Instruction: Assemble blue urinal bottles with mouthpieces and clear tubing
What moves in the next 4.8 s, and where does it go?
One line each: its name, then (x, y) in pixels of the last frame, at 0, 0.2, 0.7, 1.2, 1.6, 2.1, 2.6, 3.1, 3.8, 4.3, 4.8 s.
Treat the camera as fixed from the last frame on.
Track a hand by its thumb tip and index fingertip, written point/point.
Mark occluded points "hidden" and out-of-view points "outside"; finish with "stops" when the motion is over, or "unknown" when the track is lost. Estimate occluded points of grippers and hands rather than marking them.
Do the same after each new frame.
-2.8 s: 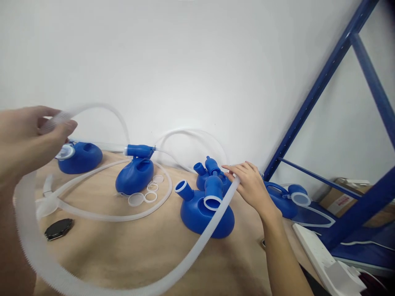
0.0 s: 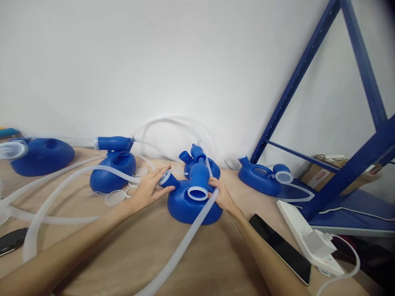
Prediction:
blue urinal bottle: (193, 206) (193, 206) (192, 210) (192, 211) (191, 210) (191, 211) (191, 211) (184, 210) (179, 209) stops
blue mouthpiece: (199, 181) (199, 181) (201, 184) (201, 183) (200, 184) (200, 184) (200, 185) (188, 182) (178, 180) (185, 178) (188, 175)
clear corrugated tube with cap: (34, 229) (35, 230) (60, 219) (57, 227) (56, 230) (56, 230) (55, 227) (45, 223) (197, 250) (154, 247) (159, 244)
left hand: (173, 187)/(172, 165) (172, 184)/(173, 165) (181, 189)/(186, 180) (180, 185)/(175, 186) (179, 186)/(176, 186) (179, 187)/(176, 188) (178, 188)/(175, 189) (177, 172)/(181, 170) (69, 105)/(96, 110) (152, 146)/(158, 143) (166, 166)/(167, 164)
right hand: (201, 190)/(201, 188) (203, 191)/(203, 190) (205, 194)/(203, 190) (205, 193)/(204, 189) (205, 192)/(204, 190) (205, 193)/(203, 189) (204, 194)/(202, 190) (220, 172)/(223, 172) (176, 214)/(154, 194) (170, 201)/(182, 164) (175, 193)/(181, 159)

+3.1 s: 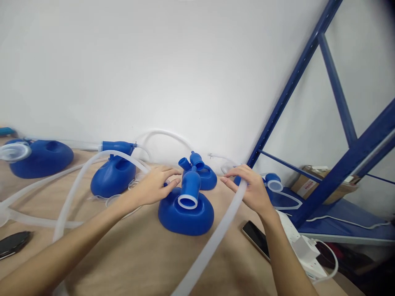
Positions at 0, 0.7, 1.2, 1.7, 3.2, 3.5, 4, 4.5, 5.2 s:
blue mouthpiece: (190, 188) (183, 186) (187, 185) (189, 181) (207, 193) (207, 207) (206, 188) (210, 172) (216, 193)
clear corrugated tube with cap: (60, 224) (197, 253) (158, 249) (160, 248) (157, 244) (157, 247) (158, 247) (163, 252) (161, 251)
left hand: (180, 179)/(183, 176) (87, 115)/(108, 119) (159, 154)/(162, 150) (169, 173)/(168, 170) (174, 174)/(175, 169) (176, 185)/(181, 183) (176, 181)/(174, 174) (171, 167)/(174, 160) (162, 166)/(168, 169)
right hand: (219, 180)/(221, 180) (180, 217)/(162, 199) (173, 206)/(183, 171) (177, 199)/(182, 166) (224, 203)/(195, 186) (247, 224)/(211, 198) (225, 185)/(200, 168) (240, 157)/(224, 159) (227, 202)/(233, 187)

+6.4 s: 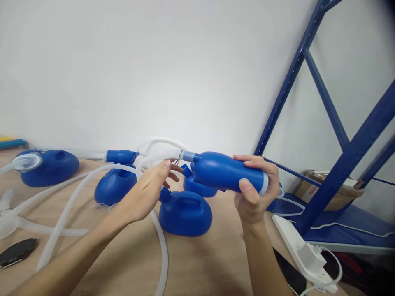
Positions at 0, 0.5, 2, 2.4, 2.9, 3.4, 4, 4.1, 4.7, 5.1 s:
blue mouthpiece: (226, 173) (215, 175) (206, 174) (211, 174) (213, 173) (209, 175) (207, 177) (202, 178) (188, 174) (190, 172)
left hand: (171, 160)/(184, 167) (177, 165)/(168, 185) (171, 164)/(163, 183) (177, 168)/(165, 188) (173, 165)/(162, 188) (173, 166)/(160, 182) (179, 177)/(176, 157) (177, 178)/(177, 175) (176, 170)/(171, 172) (178, 177)/(174, 172)
right hand: (237, 177)/(245, 163) (223, 180)/(231, 168) (215, 180)/(223, 168) (216, 184)/(226, 174) (218, 182)/(228, 172) (216, 186)/(220, 181) (212, 181)/(215, 171) (209, 183)/(221, 155) (189, 207)/(195, 202) (184, 196)/(193, 195)

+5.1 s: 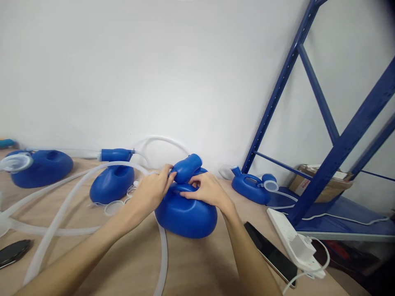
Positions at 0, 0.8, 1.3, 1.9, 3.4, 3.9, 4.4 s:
blue urinal bottle: (186, 213) (175, 206) (170, 212) (169, 212) (169, 212) (184, 208) (184, 208)
blue mouthpiece: (186, 169) (184, 171) (179, 179) (177, 177) (184, 182) (188, 187) (189, 186)
round translucent white lid: (114, 208) (114, 208) (135, 196) (175, 174) (197, 176) (202, 181) (206, 182)
left hand: (174, 174)/(170, 170) (124, 198)/(115, 194) unknown
right hand: (180, 193)/(190, 191) (178, 183)/(194, 164) (175, 193)/(187, 168) (185, 166)/(172, 158) (196, 170)/(193, 156) (193, 181)/(193, 174) (201, 183)/(195, 177)

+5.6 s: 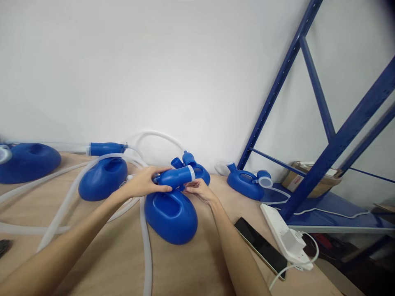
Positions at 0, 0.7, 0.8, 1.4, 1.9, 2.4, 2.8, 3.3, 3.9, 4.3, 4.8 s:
blue urinal bottle: (171, 215) (172, 215) (172, 215) (172, 216) (171, 216) (172, 215) (171, 216) (172, 217) (172, 217) (172, 217) (167, 196)
blue mouthpiece: (176, 177) (176, 176) (176, 176) (177, 176) (177, 178) (177, 177) (176, 178) (177, 178) (178, 180) (180, 179) (163, 156)
clear corrugated tube with cap: (147, 249) (147, 249) (147, 249) (147, 249) (147, 249) (147, 249) (147, 249) (147, 249) (147, 249) (147, 249) (138, 254)
round translucent white lid: (191, 173) (191, 171) (192, 171) (192, 172) (193, 174) (192, 173) (191, 174) (192, 174) (192, 175) (195, 175) (182, 148)
left hand: (174, 188)/(176, 169) (176, 188)/(177, 170) (176, 188)/(176, 170) (176, 188)/(176, 171) (175, 190)/(177, 171) (174, 191)/(176, 171) (175, 190)/(177, 172) (177, 190)/(177, 172) (177, 193)/(177, 173) (177, 194)/(177, 172) (165, 166)/(159, 148)
right hand: (185, 188)/(183, 185) (184, 184)/(184, 178) (184, 185)/(183, 181) (185, 188)/(184, 187) (184, 191)/(183, 188) (183, 189)/(182, 188) (194, 160)/(182, 158) (190, 158)/(179, 158) (191, 156)/(180, 162) (198, 156)/(189, 158) (180, 188)/(179, 163)

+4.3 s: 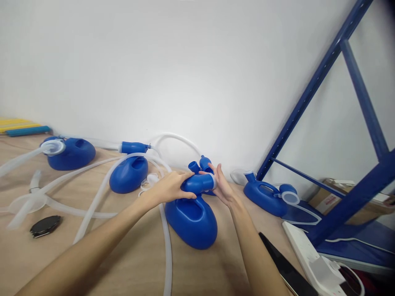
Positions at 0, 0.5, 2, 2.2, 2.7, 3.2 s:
blue urinal bottle: (191, 220) (190, 198) (204, 182) (204, 184) (197, 191) (103, 129)
blue mouthpiece: (199, 183) (187, 160) (207, 153) (209, 155) (206, 157) (89, 90)
clear corrugated tube with cap: (169, 251) (177, 248) (190, 240) (180, 244) (185, 246) (123, 244)
round translucent white lid: (214, 181) (205, 153) (224, 130) (226, 131) (216, 133) hidden
left hand: (197, 198)/(197, 176) (190, 169)/(183, 151) (171, 154)/(174, 133) (167, 150)/(170, 134) (163, 172)/(160, 148) (69, 111)/(38, 101)
right hand: (219, 162)/(207, 163) (202, 192)/(199, 168) (208, 171)/(211, 163) (209, 174)/(213, 165) (209, 174)/(207, 163) (177, 186)/(173, 182)

